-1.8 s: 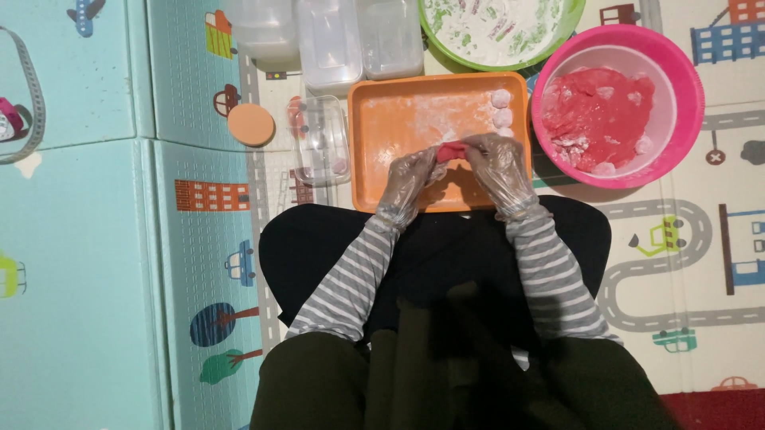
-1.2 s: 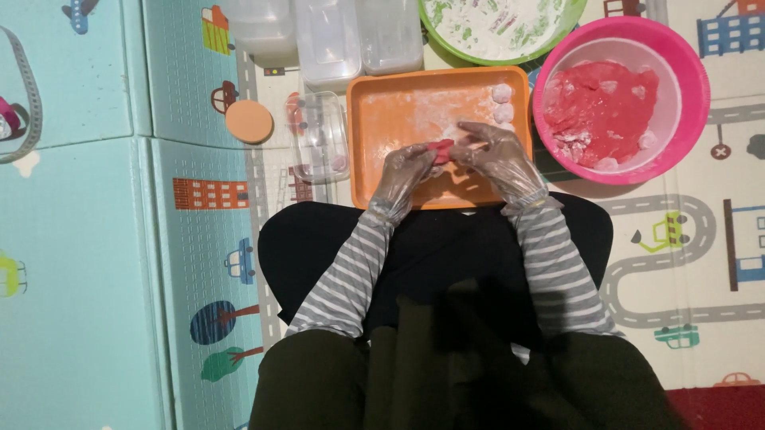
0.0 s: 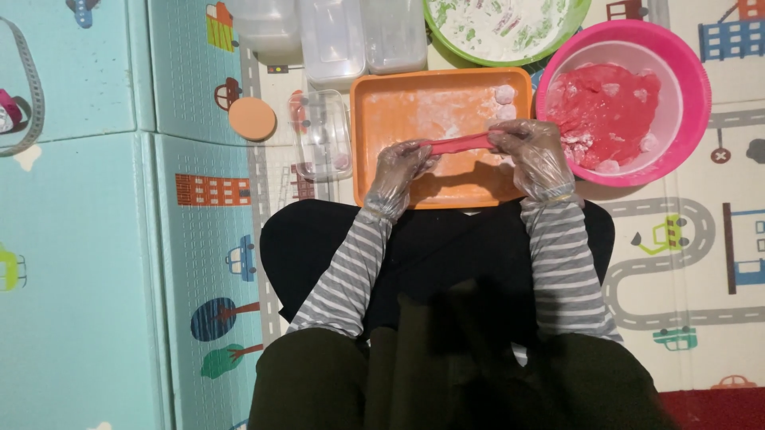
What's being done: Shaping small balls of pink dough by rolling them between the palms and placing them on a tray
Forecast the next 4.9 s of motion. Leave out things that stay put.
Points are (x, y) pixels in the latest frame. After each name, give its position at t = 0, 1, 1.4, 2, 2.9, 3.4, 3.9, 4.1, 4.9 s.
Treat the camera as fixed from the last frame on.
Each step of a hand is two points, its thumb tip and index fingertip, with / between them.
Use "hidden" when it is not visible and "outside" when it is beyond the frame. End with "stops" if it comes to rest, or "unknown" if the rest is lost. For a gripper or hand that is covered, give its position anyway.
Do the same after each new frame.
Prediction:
small piece of pink dough: (459, 145) (443, 151) (444, 154) (447, 147) (452, 137) (452, 138) (458, 144) stops
left hand: (432, 146)/(424, 140) (443, 148)/(436, 140) (443, 153)/(435, 142) (431, 147)/(427, 139) (428, 133)/(419, 127) (450, 134)/(451, 138) (459, 147)/(451, 139) (456, 146)/(450, 137) (449, 141)/(436, 131)
right hand: (490, 133)/(494, 121) (446, 154)/(455, 126) (449, 152)/(455, 139) (469, 141)/(472, 133) (477, 126)/(484, 120) (468, 142)/(453, 124) (458, 154)/(464, 122) (465, 146)/(471, 129) (480, 136)/(485, 121)

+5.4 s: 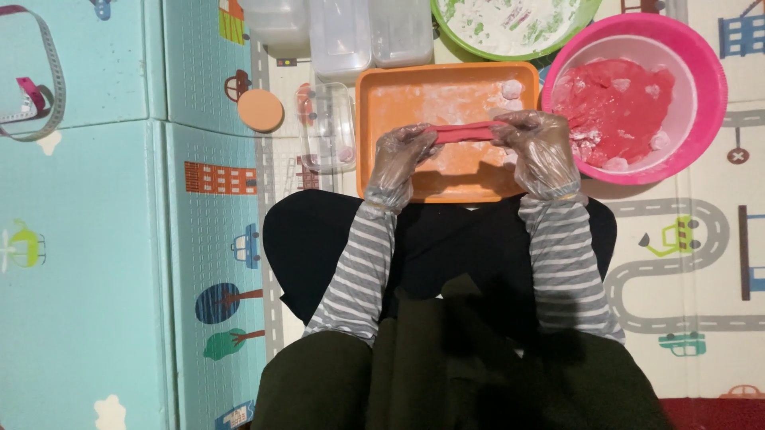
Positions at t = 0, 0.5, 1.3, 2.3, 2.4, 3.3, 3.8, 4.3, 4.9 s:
small piece of pink dough: (464, 133) (465, 132) (461, 136) (431, 152) (429, 153) (442, 168) (440, 179) (438, 190) (451, 178)
left hand: (435, 133)/(425, 127) (433, 133)/(424, 127) (462, 137)/(455, 133) (384, 130)/(448, 124) (380, 131)/(448, 123) (371, 145)/(452, 128) (384, 155)/(466, 137) (381, 151)/(462, 134) (375, 155)/(458, 133)
right hand: (501, 127)/(500, 112) (503, 125)/(505, 111) (459, 147)/(463, 119) (430, 177)/(420, 150) (429, 184)/(420, 156) (438, 205)/(440, 162) (432, 200)/(432, 159) (423, 251)/(420, 210) (440, 218)/(450, 175)

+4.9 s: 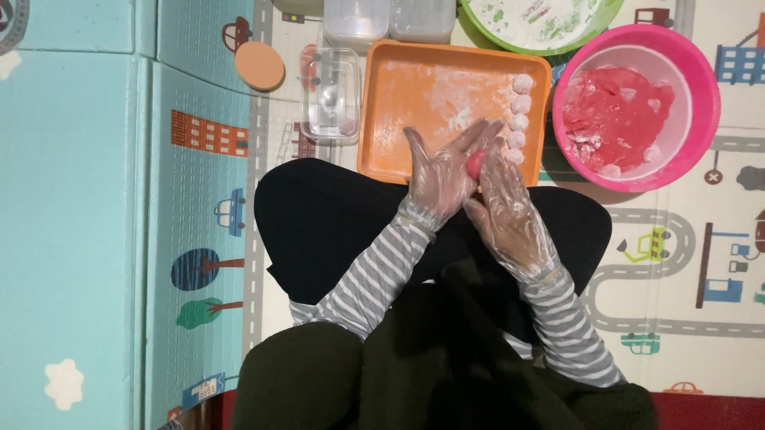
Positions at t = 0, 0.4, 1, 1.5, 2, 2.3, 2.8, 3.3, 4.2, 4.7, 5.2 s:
small piece of pink dough: (476, 165) (461, 177) (469, 167) (484, 171) (464, 173) (488, 169) (468, 178) (481, 164) (479, 172) (479, 177) (488, 167)
left hand: (397, 131)/(485, 119) (436, 128)/(488, 122) (399, 128)/(480, 118) (404, 120)/(491, 119) (418, 132)/(499, 129) (405, 124)/(493, 118) (433, 136)/(502, 131) (417, 129)/(505, 124) (422, 129)/(509, 127) (406, 125)/(499, 117) (408, 122)/(511, 116)
right hand: (462, 204)/(478, 161) (440, 235)/(443, 191) (469, 208)/(475, 169) (475, 199)/(484, 159) (459, 192)/(463, 147) (482, 202)/(497, 155) (466, 206)/(470, 157) (479, 203)/(487, 159) (451, 217)/(449, 178) (472, 224)/(480, 181) (499, 201)/(500, 158)

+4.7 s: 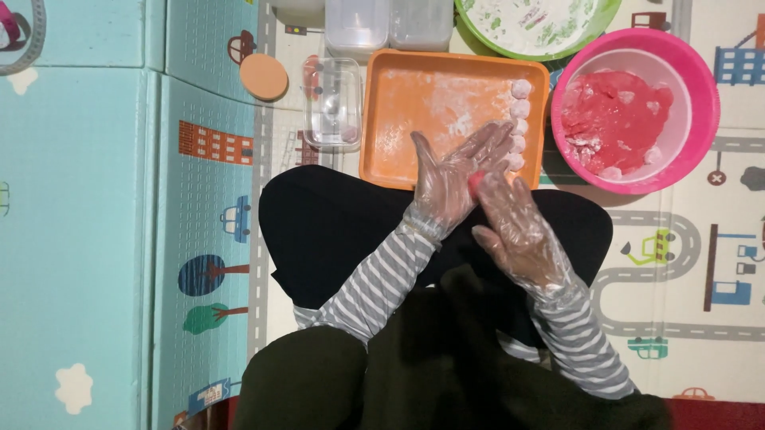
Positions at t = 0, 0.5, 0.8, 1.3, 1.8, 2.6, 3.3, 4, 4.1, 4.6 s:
small piece of pink dough: (476, 183) (484, 173) (483, 169) (472, 183) (480, 174) (483, 176) (499, 168) hidden hidden hidden
left hand: (405, 133)/(495, 124) (407, 130)/(507, 123) (402, 134)/(496, 119) (401, 135)/(496, 114) (397, 134)/(487, 107) (405, 135)/(493, 116) (413, 132)/(504, 120) (431, 141)/(512, 133) (436, 139)/(518, 136) (429, 136)/(514, 126)
right hand: (470, 228)/(476, 187) (496, 206)/(496, 164) (477, 208)/(483, 167) (463, 227)/(480, 189) (469, 211)/(497, 166) (466, 228)/(482, 181) (494, 199)/(518, 154) (452, 235)/(454, 184) (457, 230)/(459, 178) (474, 225)/(478, 177)

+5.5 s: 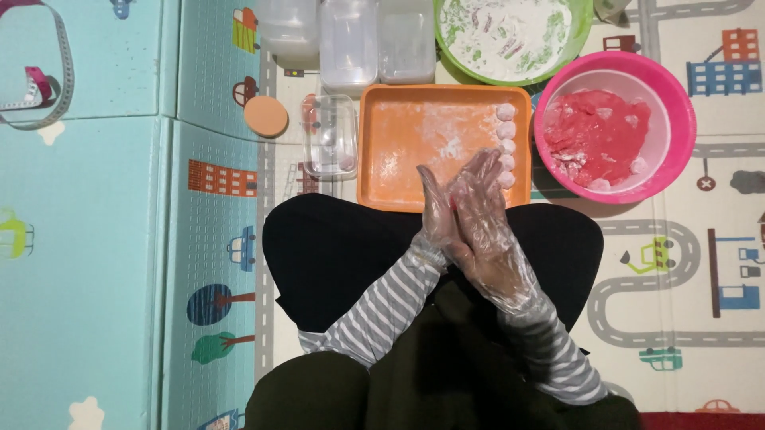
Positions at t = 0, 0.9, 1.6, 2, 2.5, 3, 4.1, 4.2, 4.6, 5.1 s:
small piece of pink dough: (453, 204) (455, 199) (467, 194) (461, 197) (454, 202) (475, 182) (469, 198) (456, 206) (455, 187) (452, 181)
left hand: (413, 168)/(488, 146) (399, 157)/(476, 142) (391, 154)/(473, 139) (408, 158)/(477, 144) (394, 156)/(471, 144) (397, 156)/(480, 141) (398, 157)/(475, 145) (400, 159)/(476, 149) (399, 159)/(471, 149) (385, 143)/(454, 126)
right hand: (447, 245)/(459, 189) (455, 249)/(463, 205) (468, 241)/(476, 197) (440, 236)/(442, 192) (446, 253)/(455, 204) (469, 204)/(483, 159) (463, 240)/(477, 190) (448, 258)/(459, 205) (450, 208)/(458, 162) (421, 212)/(425, 165)

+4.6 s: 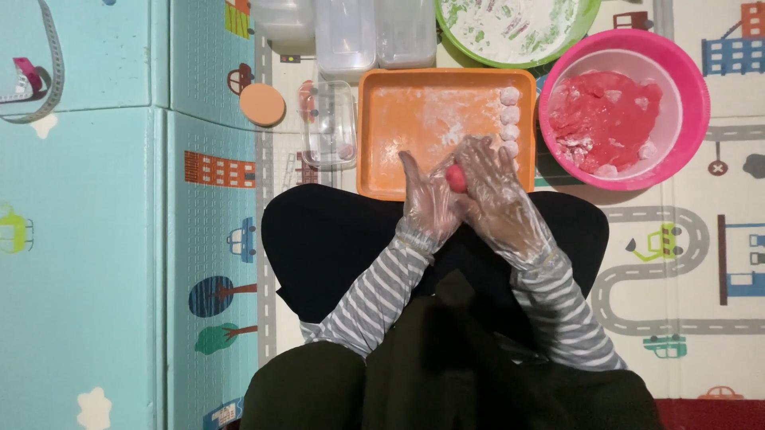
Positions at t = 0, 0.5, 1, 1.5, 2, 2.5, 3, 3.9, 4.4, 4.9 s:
small piece of pink dough: (455, 178) (453, 172) (450, 165) (450, 147) (433, 167) (454, 168) (442, 181) (456, 169) (463, 162) (447, 174)
left hand: (398, 149)/(473, 138) (383, 132)/(455, 114) (380, 132)/(454, 113) (389, 131)/(462, 117) (387, 133)/(461, 116) (385, 135)/(456, 120) (388, 137)/(470, 119) (397, 140)/(473, 123) (393, 133)/(473, 118) (388, 134)/(463, 120)
right hand: (451, 200)/(458, 152) (421, 204)/(424, 156) (443, 210)/(458, 157) (439, 174)/(451, 124) (429, 234)/(430, 180) (449, 217)/(462, 161) (442, 224)/(444, 175) (431, 224)/(431, 168) (464, 205)/(470, 150) (426, 240)/(424, 192)

